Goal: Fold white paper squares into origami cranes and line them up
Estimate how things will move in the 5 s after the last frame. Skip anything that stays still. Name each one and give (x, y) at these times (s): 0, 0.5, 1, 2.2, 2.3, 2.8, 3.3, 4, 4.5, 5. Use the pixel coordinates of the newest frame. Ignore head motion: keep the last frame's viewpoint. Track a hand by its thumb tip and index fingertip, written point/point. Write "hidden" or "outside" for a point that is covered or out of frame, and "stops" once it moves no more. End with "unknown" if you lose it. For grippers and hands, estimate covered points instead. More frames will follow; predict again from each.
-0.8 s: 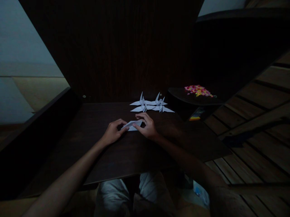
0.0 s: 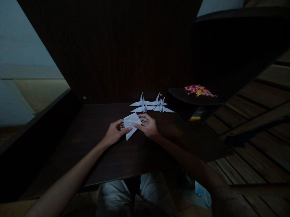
folded white origami paper: (131, 125) (130, 129) (132, 131) (131, 133) (132, 134) (132, 132) (132, 133) (131, 128) (131, 123) (132, 122)
left hand: (133, 129)/(131, 124) (132, 129)/(132, 127) (128, 126)/(129, 129) (129, 126)/(130, 123) (129, 127)/(130, 123) (130, 125)/(130, 123) (130, 126)/(130, 123) (129, 123)/(127, 119) (129, 126)/(128, 116) (128, 128)/(132, 123)
right hand: (133, 126)/(137, 117) (132, 129)/(135, 122) (133, 129)/(134, 125) (134, 126)/(130, 125) (134, 126)/(131, 125) (135, 123)/(134, 120) (134, 124)/(134, 123) (136, 122)/(139, 118) (135, 125)/(133, 118) (135, 125)/(133, 124)

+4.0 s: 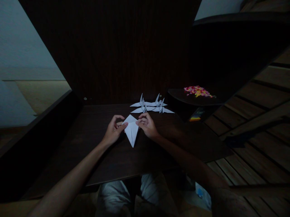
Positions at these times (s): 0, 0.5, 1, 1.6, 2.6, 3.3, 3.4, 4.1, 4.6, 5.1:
left hand: (129, 124)/(128, 120) (129, 126)/(128, 117) (128, 128)/(132, 123) (128, 131)/(134, 128) (128, 125)/(129, 119) (130, 125)/(128, 120) (130, 124)/(129, 120) (129, 127)/(129, 130) (127, 121)/(126, 123) (125, 130)/(126, 128)
right hand: (136, 122)/(139, 119) (135, 125)/(133, 119) (135, 125)/(133, 125) (136, 129)/(133, 130) (136, 124)/(135, 120) (134, 124)/(135, 120) (134, 123)/(135, 121) (139, 119)/(139, 119) (140, 121)/(139, 120) (137, 129)/(135, 125)

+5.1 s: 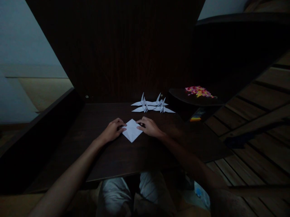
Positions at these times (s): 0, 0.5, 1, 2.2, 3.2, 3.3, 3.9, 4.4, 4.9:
left hand: (126, 129)/(127, 126) (126, 137)/(125, 132) (127, 138)/(128, 127) (128, 125)/(127, 127) (128, 126)/(129, 125) (124, 126)/(130, 123) (126, 129)/(128, 126) (130, 128)/(130, 121) (129, 127)/(129, 126)
right hand: (138, 128)/(136, 124) (139, 137)/(136, 129) (140, 135)/(135, 127) (135, 125)/(136, 123) (134, 126)/(138, 122) (135, 125)/(138, 122) (135, 126)/(138, 123) (135, 126)/(138, 124) (134, 130)/(136, 120)

